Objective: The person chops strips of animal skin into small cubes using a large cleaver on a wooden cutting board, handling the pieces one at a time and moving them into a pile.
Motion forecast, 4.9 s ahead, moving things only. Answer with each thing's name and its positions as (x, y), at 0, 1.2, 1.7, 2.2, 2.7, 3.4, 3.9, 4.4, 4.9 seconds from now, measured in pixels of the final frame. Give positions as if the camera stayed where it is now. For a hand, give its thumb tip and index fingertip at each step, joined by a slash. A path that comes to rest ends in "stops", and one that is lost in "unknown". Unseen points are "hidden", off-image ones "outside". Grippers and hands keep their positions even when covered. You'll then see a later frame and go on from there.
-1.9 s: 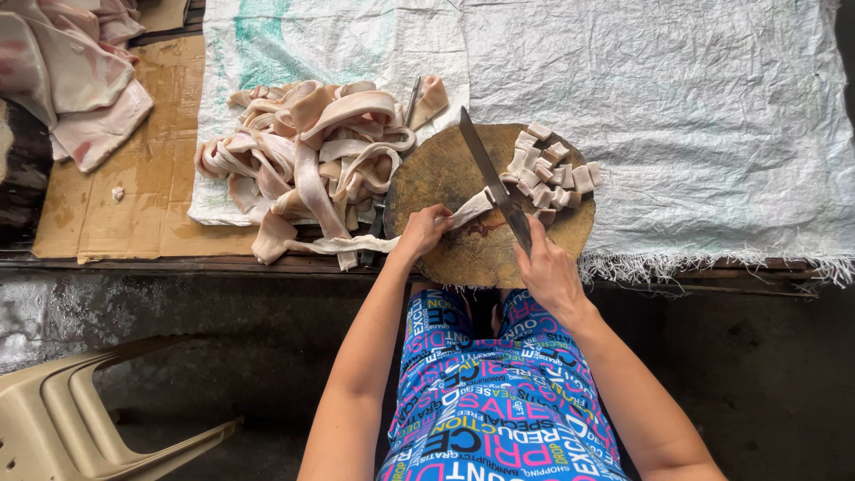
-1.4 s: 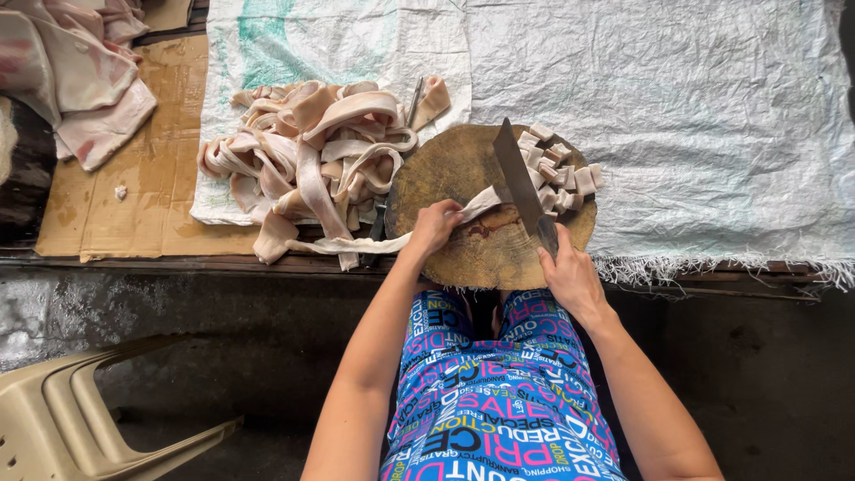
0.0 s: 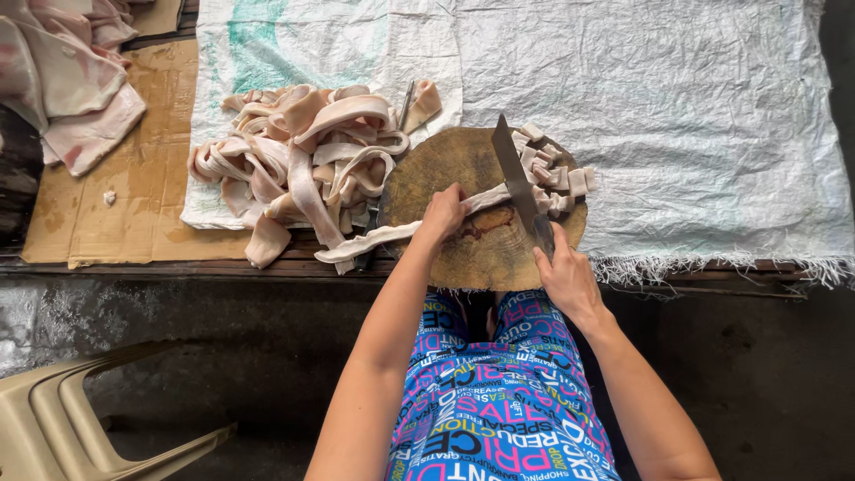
large cleaver: (521, 187) (514, 149) (503, 191) (523, 152) (480, 203) (547, 154) (527, 196) (542, 162) (526, 187)
long pale skin strip: (414, 227) (417, 225) (405, 228) (428, 223) (421, 227) (450, 218) (454, 218) (455, 219) (447, 222)
pile of skin cubes: (554, 171) (554, 171) (554, 171) (554, 171) (554, 171) (565, 146) (586, 145) stops
left hand: (469, 205)/(465, 199) (469, 210)/(462, 208) (442, 220)/(444, 211) (474, 205)/(470, 200) (435, 231)/(424, 219) (482, 199)/(471, 198) (489, 207)/(462, 209) (472, 216)/(459, 220) (463, 218)/(452, 219)
right hand: (536, 248)/(551, 220) (528, 241)/(549, 209) (525, 252)/(538, 225) (535, 241)/(554, 212) (517, 270)/(517, 229) (578, 206)/(586, 177) (546, 257)/(560, 229) (561, 242)/(579, 208) (541, 247)/(556, 216)

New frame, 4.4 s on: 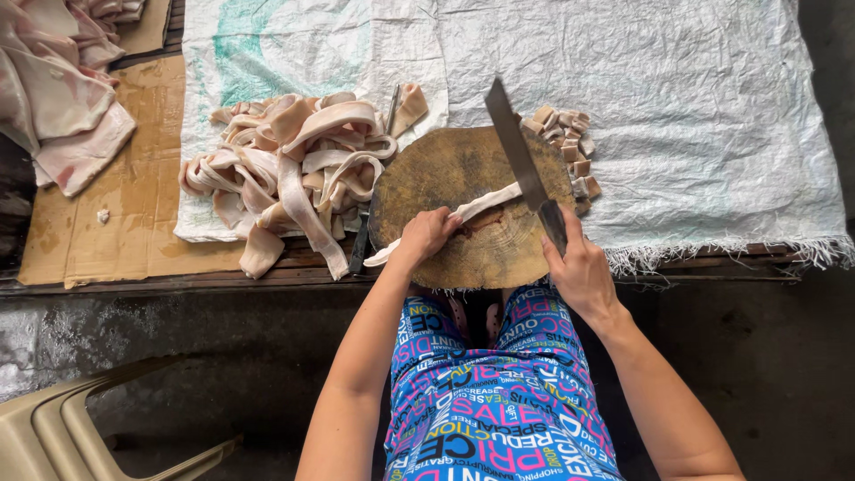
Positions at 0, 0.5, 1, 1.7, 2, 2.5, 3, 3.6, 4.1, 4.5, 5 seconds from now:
large cleaver: (521, 160) (508, 186) (500, 153) (525, 161) (505, 187) (499, 164) (503, 183) (485, 197) (509, 172) (472, 193) (494, 197)
long pale skin strip: (442, 222) (435, 225) (439, 223) (452, 218) (454, 219) (455, 216) (468, 208) (467, 207) (473, 198) (462, 198) (450, 205)
left hand: (459, 218)/(447, 223) (450, 220)/(440, 222) (464, 210)/(454, 209) (483, 198)/(477, 196) (474, 221)/(462, 202) (442, 235)/(435, 219) (458, 220)/(447, 218) (455, 210)/(447, 206) (466, 207)/(465, 198) (457, 208)/(446, 201) (435, 219)/(426, 215)
right hand: (545, 239)/(561, 204) (527, 244)/(541, 213) (518, 245)/(536, 212) (543, 235)/(559, 205) (525, 250)/(537, 221) (516, 247)/(535, 215) (523, 245)/(535, 215) (509, 255)/(517, 225) (529, 237)/(541, 206) (501, 250)/(509, 217) (523, 255)/(532, 228)

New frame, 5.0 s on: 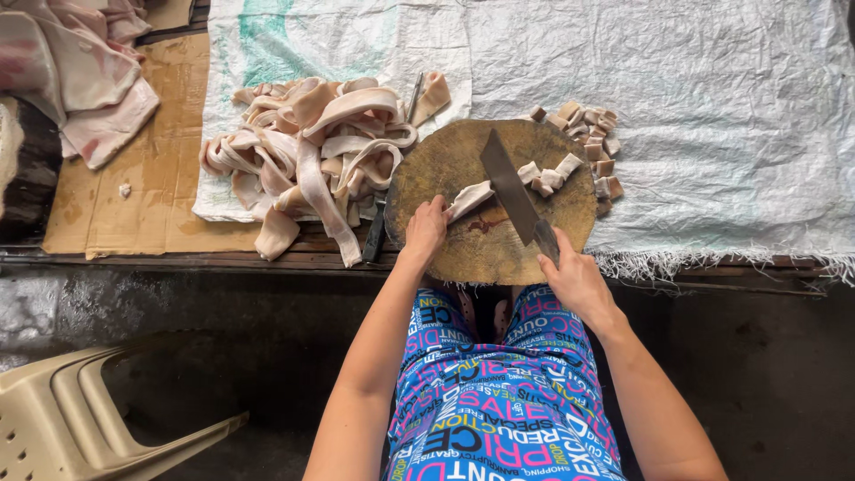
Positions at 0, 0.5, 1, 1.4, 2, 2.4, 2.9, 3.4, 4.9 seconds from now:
large cleaver: (514, 195) (491, 172) (536, 190) (522, 162) (500, 188) (495, 172) (514, 144) (497, 190) (519, 177)
long pale skin strip: (468, 200) (468, 211) (508, 195) (489, 205) (476, 216) (464, 218) (496, 201) (469, 202) hidden
left hand: (452, 213)/(443, 209) (456, 226)/(454, 219) (493, 194)/(496, 185) (466, 211)/(464, 203) (460, 222)/(455, 216) (448, 219)/(445, 218) (481, 202)/(477, 201) (461, 197)/(457, 194) (391, 41)/(387, 50)
right hand: (540, 255)/(551, 228) (518, 226)/(528, 199) (555, 252)/(568, 224) (543, 244)/(561, 208) (521, 252)/(535, 225) (512, 235)/(524, 208) (531, 242)/(555, 207) (521, 250)/(532, 221) (538, 240)/(552, 213)

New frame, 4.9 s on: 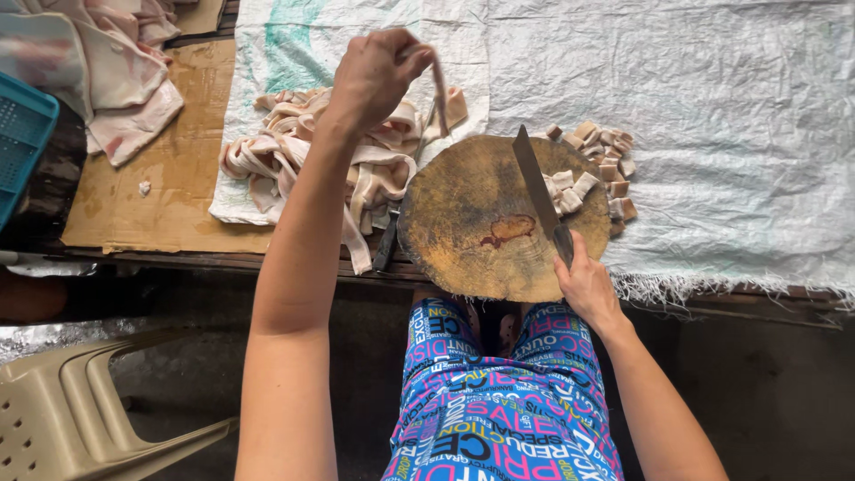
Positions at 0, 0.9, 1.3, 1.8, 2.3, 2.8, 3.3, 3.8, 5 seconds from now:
large cleaver: (540, 192) (554, 194) (559, 192) (560, 190) (536, 171) (546, 197) (504, 238) (541, 198) (521, 200)
thin curled skin strip: (436, 77) (475, 220) (461, 224) (462, 228) (459, 226) (450, 214) (450, 205) (448, 195) (463, 216)
left hand: (424, 55)/(418, 63) (502, 244)/(497, 221) (495, 203)/(501, 193) (498, 226)/(502, 217) (492, 217)/(496, 211) (485, 223)/(480, 207) (481, 229)/(477, 224) (494, 195)/(488, 197) (469, 222)/(467, 221)
right hand: (556, 256)/(571, 230) (570, 259)/(586, 229) (572, 260)/(591, 230) (572, 257)/(589, 229) (557, 260)/(580, 224) (563, 259)/(576, 232) (518, 279)/(533, 244) (558, 264)/(572, 235) (545, 261)/(559, 225)

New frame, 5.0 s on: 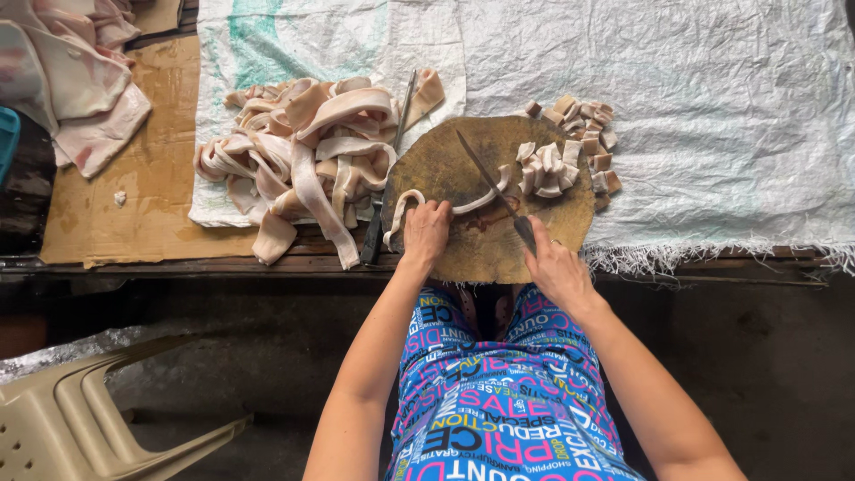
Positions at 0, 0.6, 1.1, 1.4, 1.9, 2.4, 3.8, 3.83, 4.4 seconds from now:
large cleaver: (496, 190) (520, 149) (476, 208) (531, 178) (530, 167) (507, 178) (536, 175) (535, 175) (492, 188)
thin curled skin strip: (441, 210) (435, 209) (411, 207) (446, 210) (456, 210) (442, 215) (479, 203) (478, 202) (471, 207)
left hand: (448, 216)/(445, 215) (473, 209)/(466, 204) (445, 204)/(437, 199) (492, 185)/(488, 179) (456, 217)/(453, 208) (444, 219)/(440, 211) (459, 194)/(458, 180) (458, 198)/(455, 185) (453, 224)/(444, 218)
right hand: (524, 249)/(535, 212) (540, 238)/(560, 203) (512, 268)/(519, 229) (547, 242)/(564, 212) (548, 244)/(566, 210) (532, 238)/(544, 210) (551, 247)/(567, 218) (550, 247)/(566, 217) (514, 246)/(527, 213)

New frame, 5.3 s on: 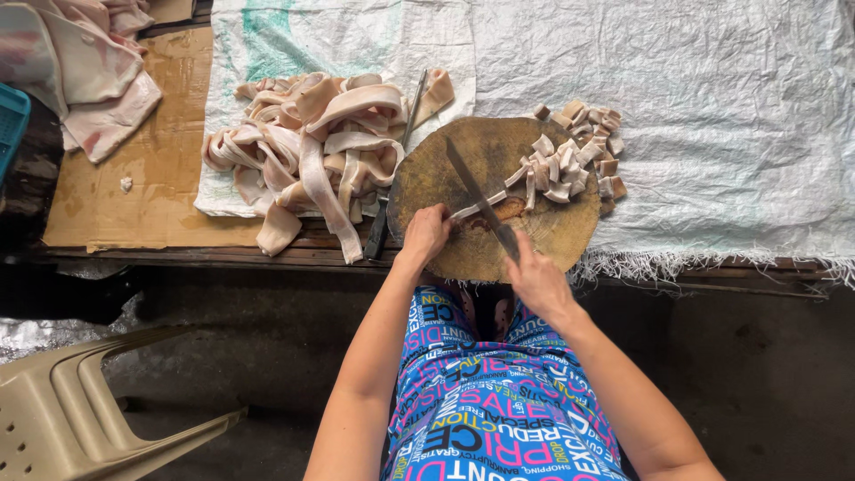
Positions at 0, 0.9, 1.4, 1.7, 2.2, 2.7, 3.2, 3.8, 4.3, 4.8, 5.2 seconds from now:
large cleaver: (481, 199) (609, 151) (564, 136) (527, 182) (536, 170) (539, 172) (578, 164) (570, 172) (573, 172) (567, 171) (542, 189)
wide long skin strip: hidden hidden hidden (367, 159) (343, 85) (299, 16) (382, 44) (426, 147) (442, 149) (424, 177) (423, 214)
pile of skin cubes: (580, 150) (580, 144) (581, 124) stops
left hand: (453, 218)/(446, 216) (551, 186)/(529, 142) (491, 161)/(496, 148) (376, 166)/(380, 145) (328, 93)/(330, 74) (213, 1)/outside (258, 48)/(250, 23) (477, 163)/(474, 132) (496, 189)/(487, 169) (486, 205)/(466, 201) (497, 207)/(481, 207)
right hand: (510, 259)/(519, 233) (580, 217)/(607, 198) (564, 217)/(584, 188) (540, 251)/(556, 218) (547, 241)/(566, 213) (548, 245)/(566, 217) (573, 241)/(595, 214) (570, 246)/(589, 223) (575, 245)/(598, 219) (569, 242)/(591, 215) (559, 262)/(577, 228)

